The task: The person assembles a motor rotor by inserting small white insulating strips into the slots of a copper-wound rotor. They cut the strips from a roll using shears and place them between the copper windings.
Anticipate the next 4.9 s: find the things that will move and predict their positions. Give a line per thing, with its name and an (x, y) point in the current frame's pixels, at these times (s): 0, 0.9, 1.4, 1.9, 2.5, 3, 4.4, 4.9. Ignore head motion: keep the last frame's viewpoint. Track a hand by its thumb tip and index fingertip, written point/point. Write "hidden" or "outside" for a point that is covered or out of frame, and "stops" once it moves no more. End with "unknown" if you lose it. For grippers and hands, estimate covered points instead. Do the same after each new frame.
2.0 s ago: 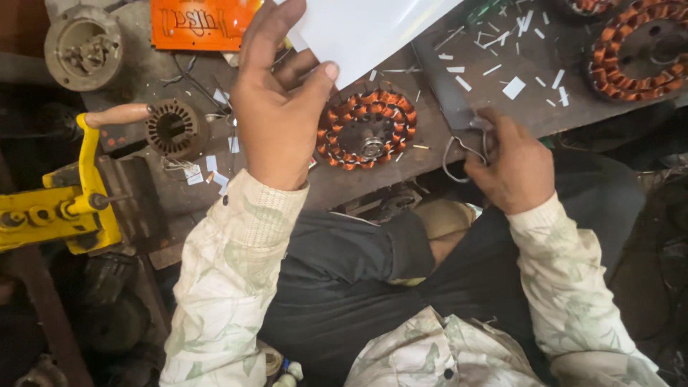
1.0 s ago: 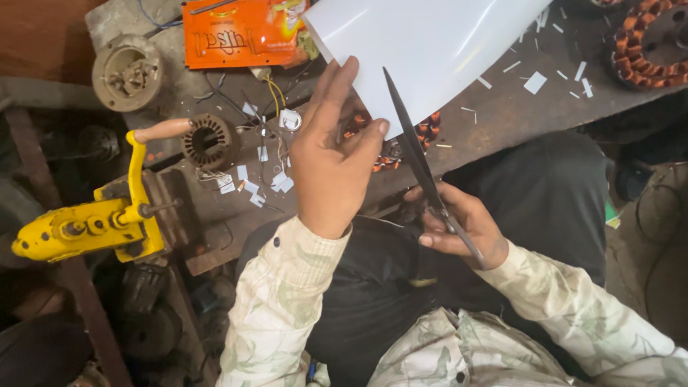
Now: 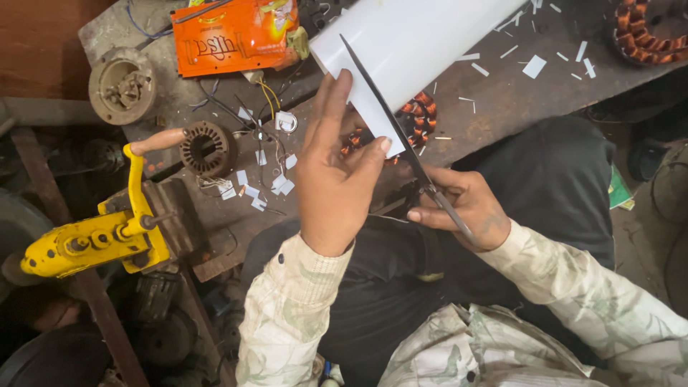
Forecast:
large metal shears: (412, 159) (424, 177) (432, 179) (431, 177) (419, 153) (416, 157) (609, 147) (555, 120)
rolled white insulation sheet: (409, 48) (426, 59) (428, 67) (438, 58) (438, 45) (443, 50) hidden hidden
left hand: (382, 146)/(344, 75) (351, 116)/(317, 73) (364, 149)/(322, 87) (367, 149)/(323, 89) (383, 168)/(342, 101) (359, 133)/(316, 85) unknown
right hand: (414, 219)/(401, 176) (424, 237)/(410, 193) (429, 244)/(412, 196) (429, 245)/(412, 201) (421, 223)/(414, 194) (420, 223)/(411, 190) (569, 251)/(524, 200) (536, 227)/(495, 171)

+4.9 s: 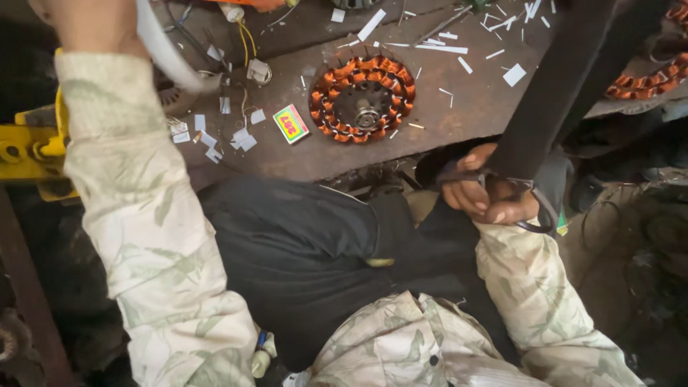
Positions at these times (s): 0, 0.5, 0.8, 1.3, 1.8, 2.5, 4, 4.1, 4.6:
large metal shears: (540, 118) (525, 115) (535, 112) (486, 116) (516, 139) (417, 161) (424, 161) (425, 155) (444, 139)
rolled white insulation sheet: hidden (187, 21) outside stops
long white insulation strip: hidden (147, 74) (21, 56) (395, 50) (587, 117) (357, 21) (396, 34) (388, 16) (417, 29)
right hand: (499, 221)/(474, 159) (486, 207)/(465, 143) (482, 186)/(478, 125) (423, 181)/(442, 134) (443, 168)/(481, 117) (430, 217)/(394, 175) (393, 218)/(398, 174) (393, 217)/(399, 175) (400, 212)/(406, 173)

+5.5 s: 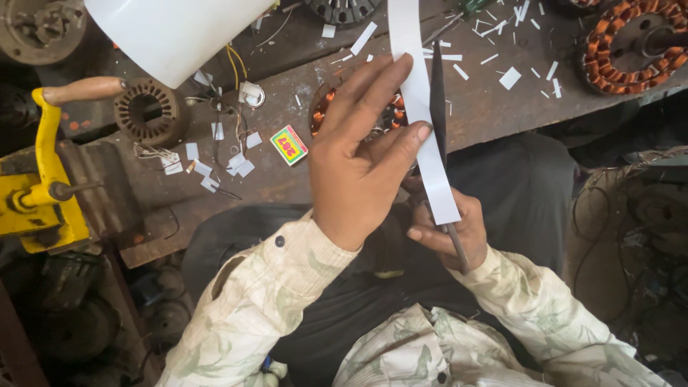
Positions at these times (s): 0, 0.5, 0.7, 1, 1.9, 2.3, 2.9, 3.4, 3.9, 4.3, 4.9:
large metal shears: (440, 140) (442, 138) (455, 149) (454, 143) (441, 117) (460, 135) (459, 152) (454, 191) (447, 191) (444, 188) (499, 152)
long white insulation strip: (412, 75) (424, 98) (439, 114) (440, 113) (430, 159) (446, 188) (414, 210) (342, 245) (337, 240) (337, 235) (375, 216)
left hand: (421, 129)/(403, 72) (427, 143)/(417, 77) (437, 160)/(435, 97) (442, 163)/(437, 101) (428, 137)/(418, 77) (445, 159)/(439, 103) (435, 147)/(433, 117) (375, 163)/(415, 139) (366, 158)/(405, 134) (363, 158)/(404, 133) (405, 122)/(422, 80)
right hand: (410, 233)/(409, 184) (414, 227)/(416, 187) (420, 224)/(422, 181) (416, 221)/(418, 187) (410, 227)/(413, 198) (419, 218)/(422, 182) (427, 216)/(427, 172) (445, 254)/(434, 202) (439, 252)/(430, 202) (436, 249)/(427, 204) (461, 212)/(464, 171)

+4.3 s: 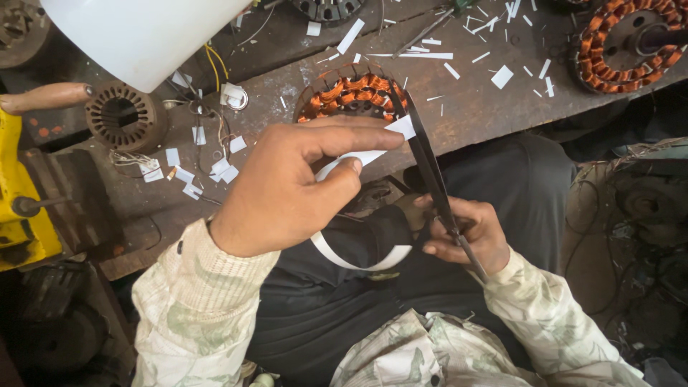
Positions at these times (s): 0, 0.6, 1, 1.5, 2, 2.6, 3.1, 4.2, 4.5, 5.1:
large metal shears: (435, 188) (492, 151) (562, 127) (488, 135) (464, 135) (467, 126) (462, 127) (465, 130) (465, 131) (471, 128)
long white insulation strip: (326, 249) (348, 222) (494, 20) outside outside (474, 26) (473, 30) (502, 36) stops
left hand: (350, 168)/(392, 140) (393, 128)/(410, 84) outside (457, 14)/outside (458, 24)/(474, 1) (467, 34)/(465, 25) (462, 35)/(460, 25) (470, 36)/(467, 3) (470, 41)/(467, 24) (467, 34)/(460, 6)
right hand: (428, 251)/(418, 204) (453, 214)/(455, 171) (497, 184)/(503, 151) (459, 202)/(452, 160) (443, 196)/(435, 154) (441, 193)/(436, 149) (437, 191)/(437, 149) (441, 199)/(437, 153) (438, 200)/(436, 154) (444, 180)/(447, 147)

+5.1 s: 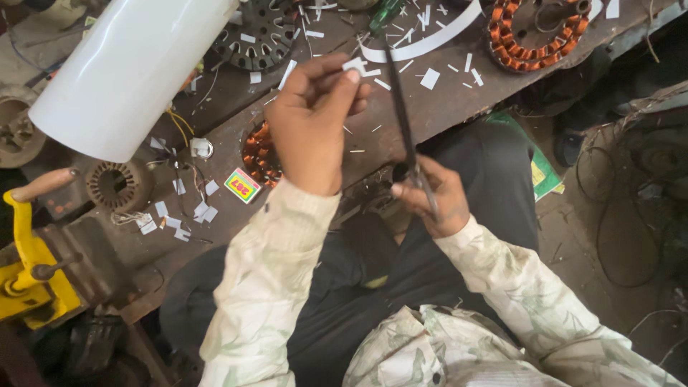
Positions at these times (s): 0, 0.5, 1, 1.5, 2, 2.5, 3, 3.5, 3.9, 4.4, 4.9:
large metal shears: (407, 140) (388, 111) (348, 100) stops
small white insulation piece: (354, 67) (179, 110) (258, 113) (289, 152) (291, 165) (301, 159) (302, 199) (297, 204) (293, 211) (294, 165) (280, 112)
left hand: (349, 74)/(340, 53) (172, 116)/(159, 104) (258, 124)/(253, 113) (282, 158)/(283, 146) (282, 169)/(280, 168) (289, 169)/(284, 151) (296, 210)/(285, 195) (297, 212)/(294, 208) (282, 207)/(279, 207) (266, 183)/(251, 170) (276, 148)/(224, 134)
right hand: (399, 190)/(399, 159) (386, 153)/(405, 133) (278, 117)/(266, 96) (297, 156)/(293, 139) (306, 164)/(300, 150) (306, 160)/(310, 148) (316, 198)/(305, 184) (306, 211)/(293, 194) (308, 211)/(302, 199) (303, 158)/(295, 149) (285, 113)/(285, 101)

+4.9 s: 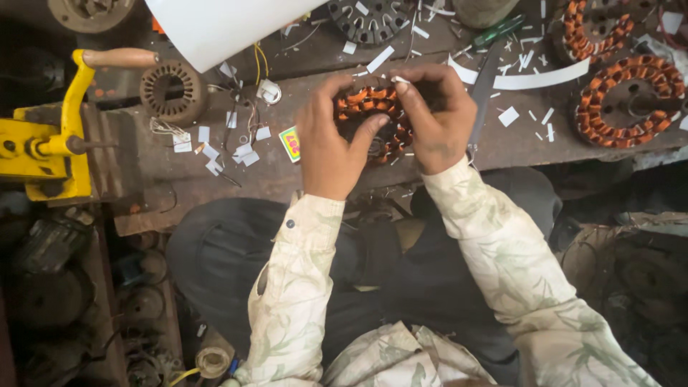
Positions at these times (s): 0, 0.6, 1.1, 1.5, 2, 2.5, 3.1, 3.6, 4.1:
small white insulation piece: (400, 80) (425, 137) (420, 160) (407, 162) (409, 164) (410, 164) (411, 153) (412, 150) (400, 149)
copper-wound rotor with shaft: (373, 120) (391, 143) (399, 151) (397, 148) (398, 148) (399, 149) (404, 145) (405, 145) (394, 142)
left hand: (381, 113)/(343, 77) (392, 159)/(379, 153) (395, 170)/(391, 162) (393, 168)/(392, 160) (394, 171)/(394, 162) (398, 169)/(396, 162) (405, 173)/(402, 162) (406, 173)/(404, 162) (403, 164)/(372, 145)
right hand: (405, 83)/(411, 72) (425, 136)/(432, 131) (423, 164)/(422, 161) (417, 167)/(411, 162) (414, 166)/(413, 165) (414, 170)/(411, 167) (420, 163)/(416, 152) (428, 158)/(413, 148) (411, 161)/(420, 140)

